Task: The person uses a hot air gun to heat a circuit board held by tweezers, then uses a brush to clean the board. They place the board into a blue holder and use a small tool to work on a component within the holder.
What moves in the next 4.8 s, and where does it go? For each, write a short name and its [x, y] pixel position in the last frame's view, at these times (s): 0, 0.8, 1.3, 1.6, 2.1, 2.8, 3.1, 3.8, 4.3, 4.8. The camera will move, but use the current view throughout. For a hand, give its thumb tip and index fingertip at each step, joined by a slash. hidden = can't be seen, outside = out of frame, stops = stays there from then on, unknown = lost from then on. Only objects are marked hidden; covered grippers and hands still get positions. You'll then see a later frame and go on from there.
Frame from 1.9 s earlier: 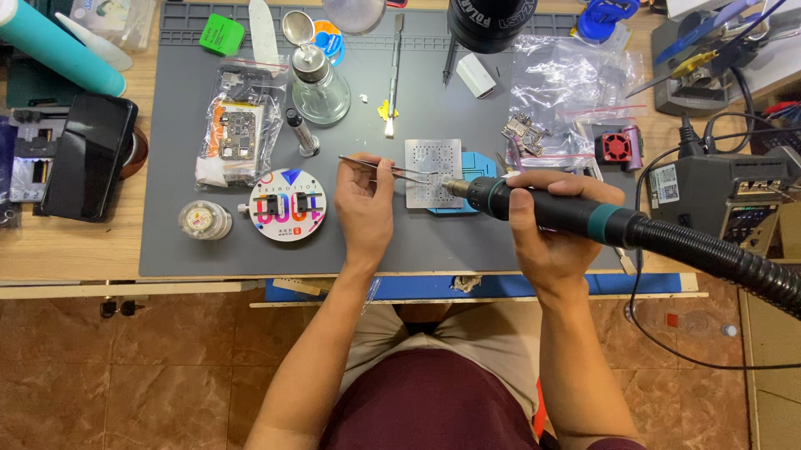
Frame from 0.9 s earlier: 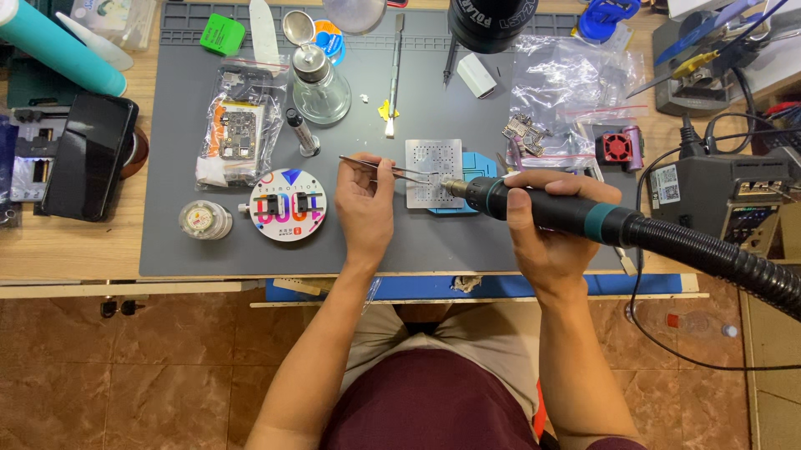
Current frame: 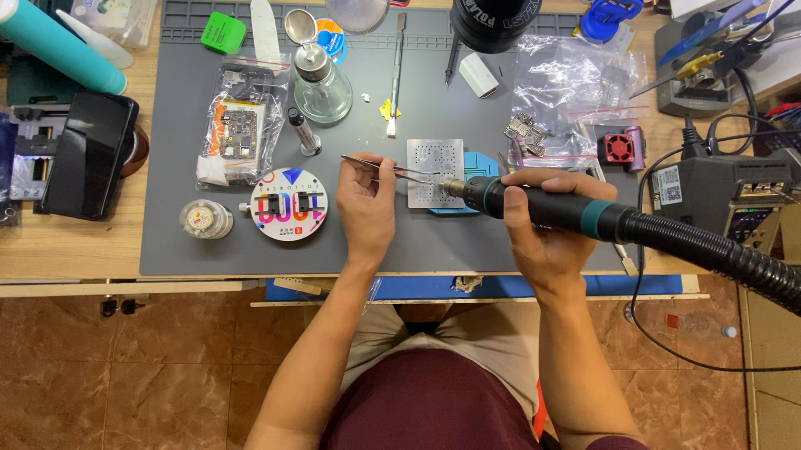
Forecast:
right hand: [505, 184]/[548, 184] [499, 175]/[536, 175] [507, 173]/[544, 174] [501, 171]/[535, 174] [508, 172]/[545, 174] stops

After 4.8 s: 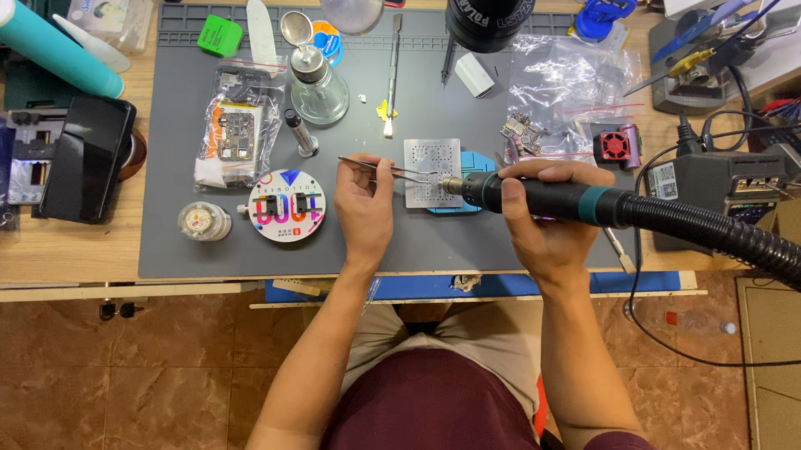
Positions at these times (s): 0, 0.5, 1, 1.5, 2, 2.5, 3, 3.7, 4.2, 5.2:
black and teal hot air gun: [548, 199] [546, 195] [540, 190] [543, 193] [542, 190] [549, 195] [553, 190] [567, 155] [566, 154] [560, 149]
right hand: [503, 175]/[539, 177] [500, 172]/[536, 175] [499, 168]/[535, 170] [497, 171]/[536, 175] [500, 166]/[535, 169] [504, 173]/[543, 174] [508, 166]/[544, 168] [524, 133]/[559, 130] [525, 132]/[558, 129] [519, 129]/[553, 124]

